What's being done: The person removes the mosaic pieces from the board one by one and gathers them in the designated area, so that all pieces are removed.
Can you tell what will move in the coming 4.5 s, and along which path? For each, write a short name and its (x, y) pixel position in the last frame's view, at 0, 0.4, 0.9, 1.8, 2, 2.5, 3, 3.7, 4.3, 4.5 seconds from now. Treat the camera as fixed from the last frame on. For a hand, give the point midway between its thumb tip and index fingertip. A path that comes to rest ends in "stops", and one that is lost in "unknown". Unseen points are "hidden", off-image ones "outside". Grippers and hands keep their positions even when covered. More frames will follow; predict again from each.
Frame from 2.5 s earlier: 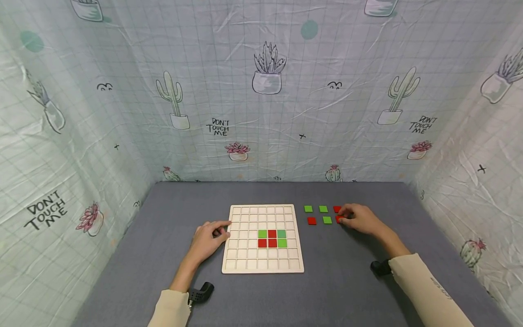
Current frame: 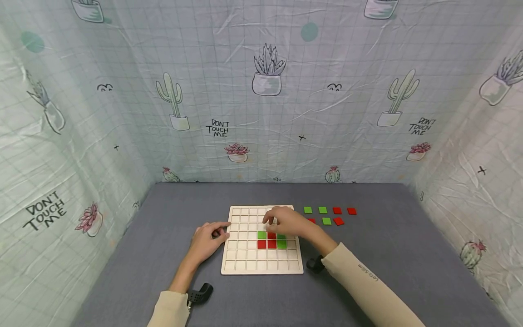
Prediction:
light green square mosaic tile: (261, 235) (261, 235) (262, 234) (265, 233) (275, 229) (308, 220) (340, 216) (352, 220) stops
right hand: (264, 228) (259, 235) (259, 236) (263, 230) (273, 227) (307, 217) (337, 213) (349, 218) stops

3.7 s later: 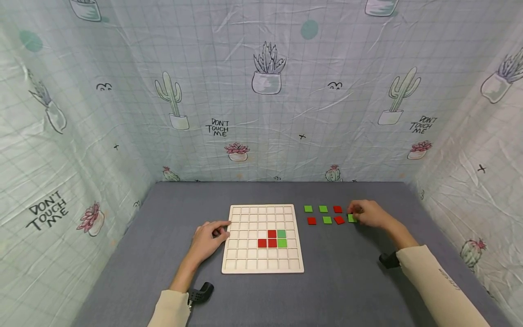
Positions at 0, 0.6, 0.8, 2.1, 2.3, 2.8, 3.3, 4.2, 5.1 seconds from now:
right hand: (349, 216) (349, 219) (349, 219) (342, 214) (332, 212) (297, 218) (268, 230) (261, 245) (260, 244)

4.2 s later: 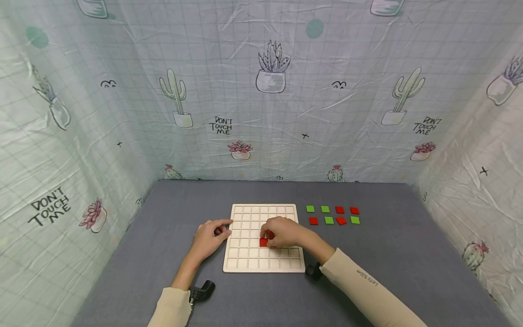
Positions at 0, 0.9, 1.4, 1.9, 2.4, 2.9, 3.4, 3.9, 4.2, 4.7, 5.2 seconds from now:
red square mosaic tile: (264, 243) (263, 242) (264, 242) (264, 242) (267, 239) (278, 234) (281, 232) (292, 224) (299, 221) (312, 221) (318, 228)
right hand: (263, 244) (262, 243) (262, 243) (262, 241) (266, 237) (277, 232) (280, 228) (290, 221) (297, 218) (311, 219) (317, 225)

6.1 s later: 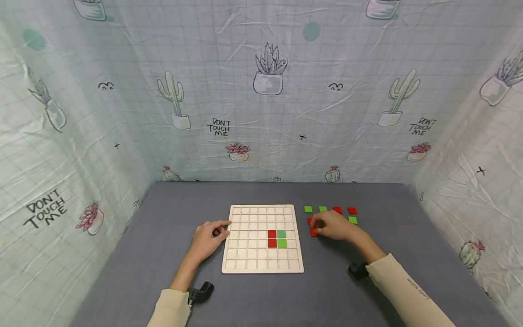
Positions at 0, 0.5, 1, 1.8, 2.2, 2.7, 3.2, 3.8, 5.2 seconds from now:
right hand: (313, 231) (312, 233) (312, 233) (300, 227) (285, 227) (273, 231) (270, 235) (269, 235) (275, 227)

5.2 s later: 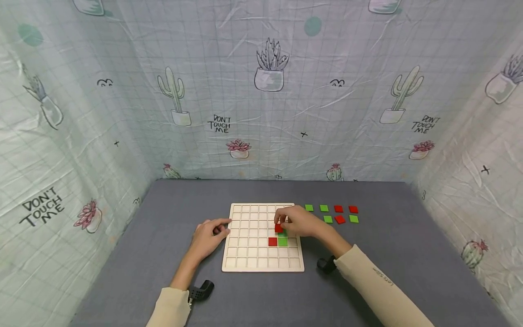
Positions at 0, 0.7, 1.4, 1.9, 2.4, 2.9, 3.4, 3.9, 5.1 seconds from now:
red square mosaic tile: (279, 228) (298, 225) (323, 225) (330, 228) (329, 230) (330, 230) (329, 230) hidden hidden
right hand: (276, 226) (296, 223) (321, 222) (329, 225) (329, 227) (328, 228) (328, 229) (319, 228) (303, 230)

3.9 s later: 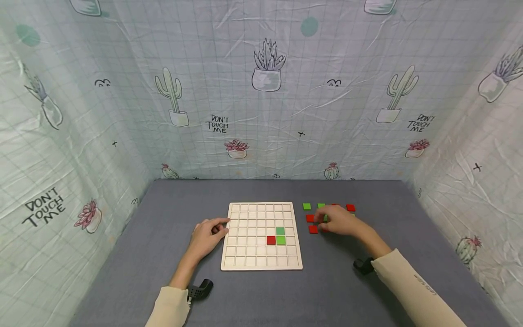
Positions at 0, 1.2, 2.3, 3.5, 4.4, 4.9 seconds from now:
right hand: (317, 226) (301, 228) (282, 227) (265, 242) stops

